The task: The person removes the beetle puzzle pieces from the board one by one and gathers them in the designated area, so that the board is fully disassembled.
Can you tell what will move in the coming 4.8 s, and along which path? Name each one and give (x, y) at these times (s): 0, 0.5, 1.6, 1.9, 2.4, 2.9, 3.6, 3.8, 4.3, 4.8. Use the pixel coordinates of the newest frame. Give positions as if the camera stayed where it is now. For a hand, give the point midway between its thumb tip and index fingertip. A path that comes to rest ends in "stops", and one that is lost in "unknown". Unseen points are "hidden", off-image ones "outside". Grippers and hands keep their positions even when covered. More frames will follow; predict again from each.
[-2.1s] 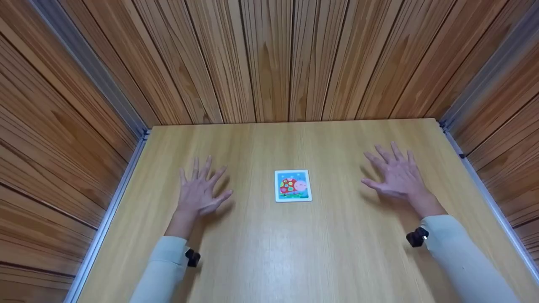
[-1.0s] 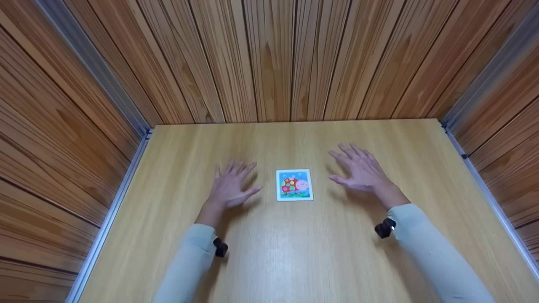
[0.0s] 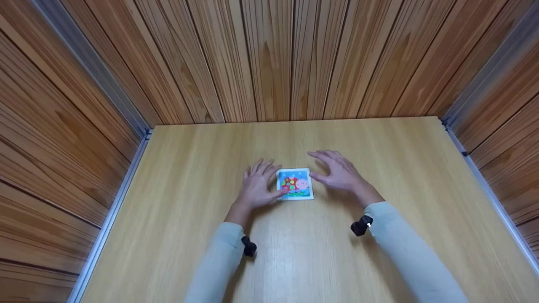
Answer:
left hand: (288, 178) (299, 181) (300, 185) (300, 185) (301, 186) (301, 187) stops
right hand: (313, 164) (309, 168) (307, 175) (307, 175) (307, 179) stops

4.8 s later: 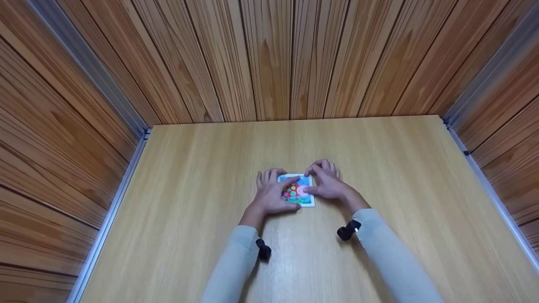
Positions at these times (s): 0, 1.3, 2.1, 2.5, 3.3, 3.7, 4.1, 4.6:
blue corner puzzle piece: (305, 181) (305, 180) (304, 179) (305, 178) (320, 170) (330, 168) (339, 168) (348, 169)
right hand: (308, 183) (309, 181) (309, 180) (310, 177) (324, 170) (334, 169) (344, 169) (352, 169)

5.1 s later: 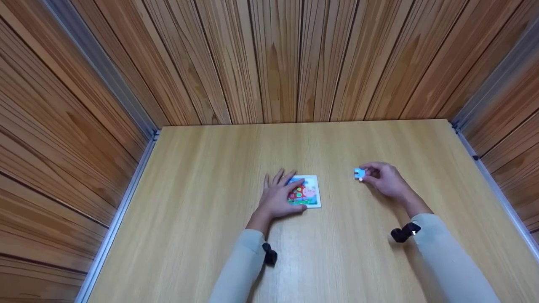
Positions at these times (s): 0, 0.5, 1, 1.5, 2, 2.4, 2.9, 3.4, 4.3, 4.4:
right hand: (365, 174) (368, 176) (369, 176) (368, 176) (363, 173) (353, 174) (333, 175) (317, 176) (309, 181) (310, 182)

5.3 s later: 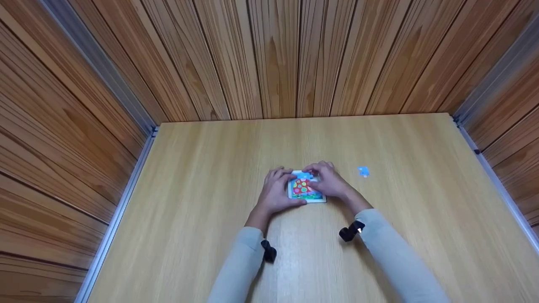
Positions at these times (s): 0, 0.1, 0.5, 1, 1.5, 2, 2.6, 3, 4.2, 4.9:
blue puzzle piece with pink and red edge: (306, 177) (306, 177) (306, 177) (306, 177) (306, 177) (305, 176) (305, 176) (306, 176) (307, 174) (323, 169)
right hand: (309, 178) (309, 178) (309, 178) (312, 176) (312, 176) (312, 175) (313, 175) (313, 176) (314, 174) (330, 168)

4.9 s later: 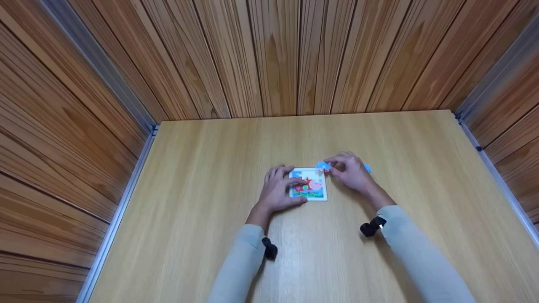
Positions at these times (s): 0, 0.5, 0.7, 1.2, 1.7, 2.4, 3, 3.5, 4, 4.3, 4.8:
blue puzzle piece with pink and red edge: (323, 167) (335, 164) (341, 161) (350, 160) (350, 165) (349, 170) stops
right hand: (331, 166) (342, 163) (348, 161) (358, 159) (357, 165) (358, 169) (357, 169) (348, 170) (334, 171) (326, 169) (313, 169)

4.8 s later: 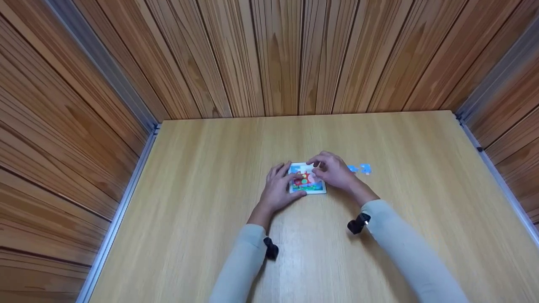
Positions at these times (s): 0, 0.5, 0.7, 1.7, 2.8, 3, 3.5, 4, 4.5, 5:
right hand: (314, 168) (305, 169) (303, 170) stops

